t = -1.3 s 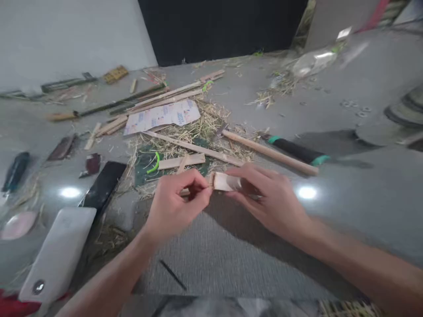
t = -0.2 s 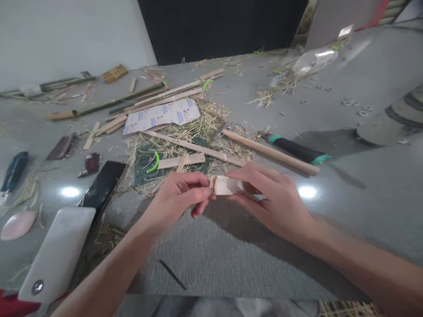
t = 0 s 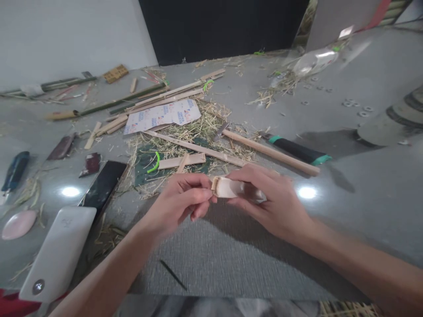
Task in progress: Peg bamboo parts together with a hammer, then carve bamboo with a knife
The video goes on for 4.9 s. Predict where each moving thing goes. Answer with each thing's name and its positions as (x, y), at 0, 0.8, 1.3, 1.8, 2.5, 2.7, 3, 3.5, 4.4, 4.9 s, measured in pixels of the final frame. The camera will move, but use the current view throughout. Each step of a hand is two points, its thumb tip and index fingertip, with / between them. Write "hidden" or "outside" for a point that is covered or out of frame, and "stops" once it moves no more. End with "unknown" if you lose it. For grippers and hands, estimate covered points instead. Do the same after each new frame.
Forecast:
short split bamboo piece: (229, 188) (229, 190) (245, 173) (232, 188) (227, 191) (229, 192) (232, 196) (223, 186) (215, 183) (216, 183)
tapered bamboo peg: hidden hidden hidden hidden hidden hidden (214, 190) (190, 162) (192, 166) (193, 167)
left hand: (216, 192)/(213, 203) (202, 194)/(210, 209) (195, 182)/(194, 197) (204, 188)/(214, 180) (211, 190)/(221, 194) (214, 192)/(225, 188) (218, 196)/(221, 190) (193, 167)/(200, 162) (200, 171)/(201, 169) (198, 172)/(202, 173)
right hand: (227, 198)/(228, 185) (226, 202)/(230, 190) (237, 187)/(241, 173) (235, 193)/(236, 213) (227, 195)/(236, 215) (229, 196)/(236, 216) (233, 200)/(235, 220) (230, 192)/(223, 190) (227, 182)/(214, 180) (227, 182)/(214, 179)

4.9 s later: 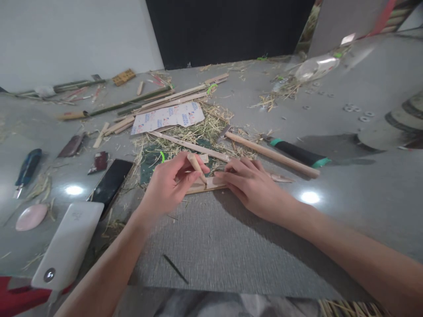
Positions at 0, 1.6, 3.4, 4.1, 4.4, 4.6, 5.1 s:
tapered bamboo peg: (197, 166) (198, 169) (202, 172) (200, 168) (199, 166) (204, 172) (212, 170)
wooden-handled hammer: (268, 153) (268, 153) (306, 151) (266, 145) (259, 149) (257, 154) (257, 154)
left hand: (201, 171)/(206, 172) (204, 177)/(209, 180) (206, 179)/(210, 184) (204, 175)/(209, 178) (204, 172)/(208, 174) (210, 179)/(214, 182) (211, 198)/(215, 184)
right hand: (228, 182)/(216, 179) (238, 171)/(227, 167) (380, 213)/(382, 210) (277, 152)/(287, 157) (266, 153)/(273, 151) (234, 194)/(231, 176) (227, 191)/(226, 186)

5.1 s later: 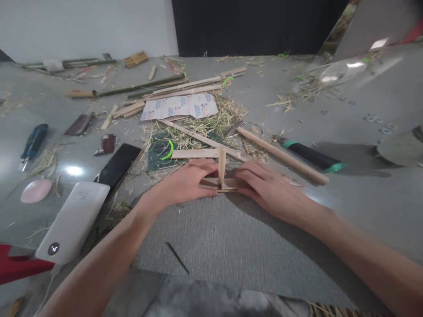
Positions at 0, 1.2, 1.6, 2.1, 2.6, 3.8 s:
short split bamboo piece: (233, 183) (232, 184) (235, 185) (232, 182) (237, 182) (251, 180)
tapered bamboo peg: (222, 166) (221, 160) (224, 172) (218, 164) (225, 166) (206, 167)
left hand: (218, 193)/(224, 180) (218, 192)/(222, 180) (229, 183)/(227, 185) (227, 174)/(225, 179) (232, 179)/(229, 185) (230, 184)/(228, 190)
right hand: (236, 188)/(234, 183) (237, 187)/(231, 180) (237, 186)/(239, 185) (238, 186)/(240, 186) (239, 185)/(242, 189) (253, 189)/(247, 178)

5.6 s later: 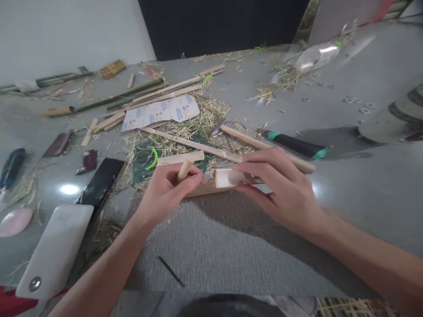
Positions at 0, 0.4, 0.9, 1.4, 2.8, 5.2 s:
short split bamboo piece: (231, 178) (228, 178) (223, 182) (224, 183) (223, 183) (239, 186)
tapered bamboo peg: (184, 170) (190, 155) (196, 165) (201, 169) (201, 169) (208, 173)
wooden-handled hammer: (262, 145) (262, 145) (262, 145) (262, 145) (262, 145) (375, 89)
left hand: (200, 176)/(202, 186) (195, 164)/(199, 178) (204, 172)/(206, 165) (204, 175)/(209, 167) (204, 177)/(210, 171) (209, 179)/(214, 182)
right hand: (240, 181)/(237, 172) (236, 182)/(232, 175) (231, 184)/(225, 182) (232, 184)/(226, 183) (231, 185)/(229, 183) (381, 155)/outside

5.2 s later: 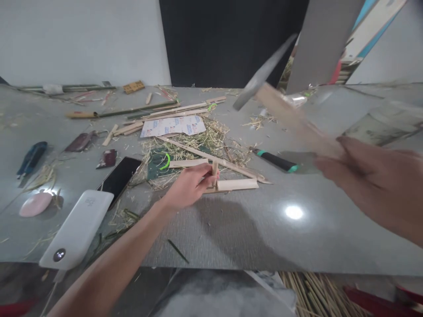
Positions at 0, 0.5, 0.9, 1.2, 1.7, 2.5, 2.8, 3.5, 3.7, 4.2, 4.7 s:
short split bamboo piece: (237, 184) (237, 184) (234, 182) (223, 182) (225, 182) (225, 181) (222, 183) (221, 187) stops
tapered bamboo peg: (215, 173) (211, 169) (209, 169) (205, 168) (199, 166) (196, 166) (207, 171) (210, 175) (210, 176) (207, 180) (207, 180)
wooden-handled hammer: (305, 130) (259, 157) (259, 163) stops
left hand: (215, 177)/(218, 180) (212, 173)/(216, 175) (214, 174)/(216, 178) (209, 172)/(213, 176) (204, 171)/(207, 173) (207, 173)/(210, 165) (212, 179)/(216, 179) (213, 184)/(217, 185) (214, 184)/(216, 188) (212, 188)/(212, 191) (212, 187)/(213, 191)
right hand: (311, 162)/(343, 174) (271, 164)/(273, 163) (237, 180)/(237, 175) (224, 185)/(226, 184) (226, 186)/(225, 186) (227, 187)/(220, 177) (222, 188)/(217, 182) (221, 187)/(218, 188) (221, 187)/(218, 189) (220, 188)/(217, 189) (227, 181)/(221, 177)

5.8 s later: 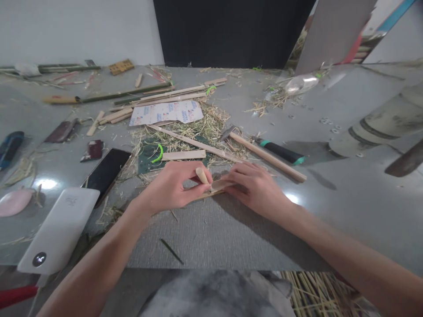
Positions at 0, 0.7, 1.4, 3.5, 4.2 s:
short split bamboo piece: (221, 185) (218, 184) (218, 184) (233, 181) (233, 181)
wooden-handled hammer: (264, 155) (264, 155) (264, 155) (262, 152) (279, 143)
right hand: (226, 186)/(223, 183) (225, 185)/(227, 185) (225, 184)/(226, 185) (283, 156)/(278, 155) (308, 166)/(324, 181)

